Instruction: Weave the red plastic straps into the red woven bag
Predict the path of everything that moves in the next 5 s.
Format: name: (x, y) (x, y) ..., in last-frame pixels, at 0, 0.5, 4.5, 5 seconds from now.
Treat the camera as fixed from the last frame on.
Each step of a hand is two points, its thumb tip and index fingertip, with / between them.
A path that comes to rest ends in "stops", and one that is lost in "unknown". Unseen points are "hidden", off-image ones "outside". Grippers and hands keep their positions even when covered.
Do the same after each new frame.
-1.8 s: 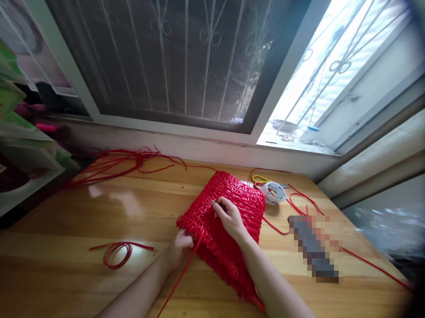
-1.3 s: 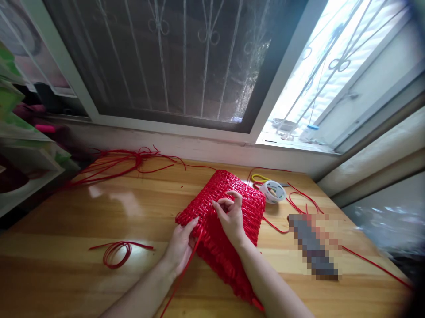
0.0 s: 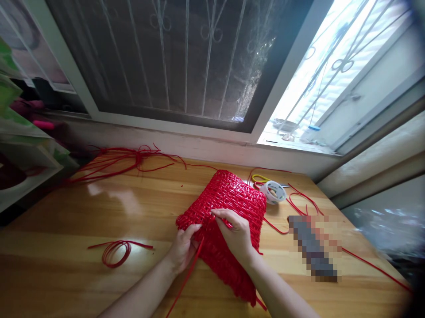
left hand: (203, 224)/(208, 216) (200, 228)/(203, 224) unknown
right hand: (218, 218)/(212, 214) (214, 223)/(205, 223) (219, 214)/(212, 211) (218, 215)/(213, 211)

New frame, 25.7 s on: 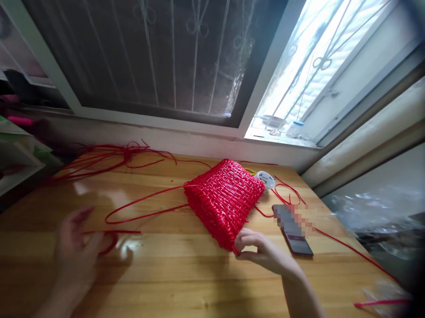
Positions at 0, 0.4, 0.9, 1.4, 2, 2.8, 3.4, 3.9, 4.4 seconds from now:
red woven bag: (224, 200) (223, 196) (220, 187) (221, 191) (220, 193) stops
short red plastic strap: (236, 251) (244, 234) (229, 245) (237, 223) hidden hidden hidden hidden hidden
bundle of red plastic straps: (118, 155) (118, 155) (118, 155) (118, 155) (118, 155) (118, 155) (117, 154) (117, 156) (123, 142)
left hand: (103, 230)/(97, 213) (222, 263)/(225, 235) (206, 223)/(208, 223) (210, 229)/(209, 234) (207, 233)/(201, 207) (110, 169)/(120, 162) (124, 172)/(117, 172) (119, 159)/(122, 164) (121, 143)/(118, 143)
right hand: (241, 261)/(240, 261) (247, 239)/(246, 242) (232, 290)/(232, 285) (233, 236)/(232, 238) (253, 214)/(253, 212) (243, 215)/(241, 214) stops

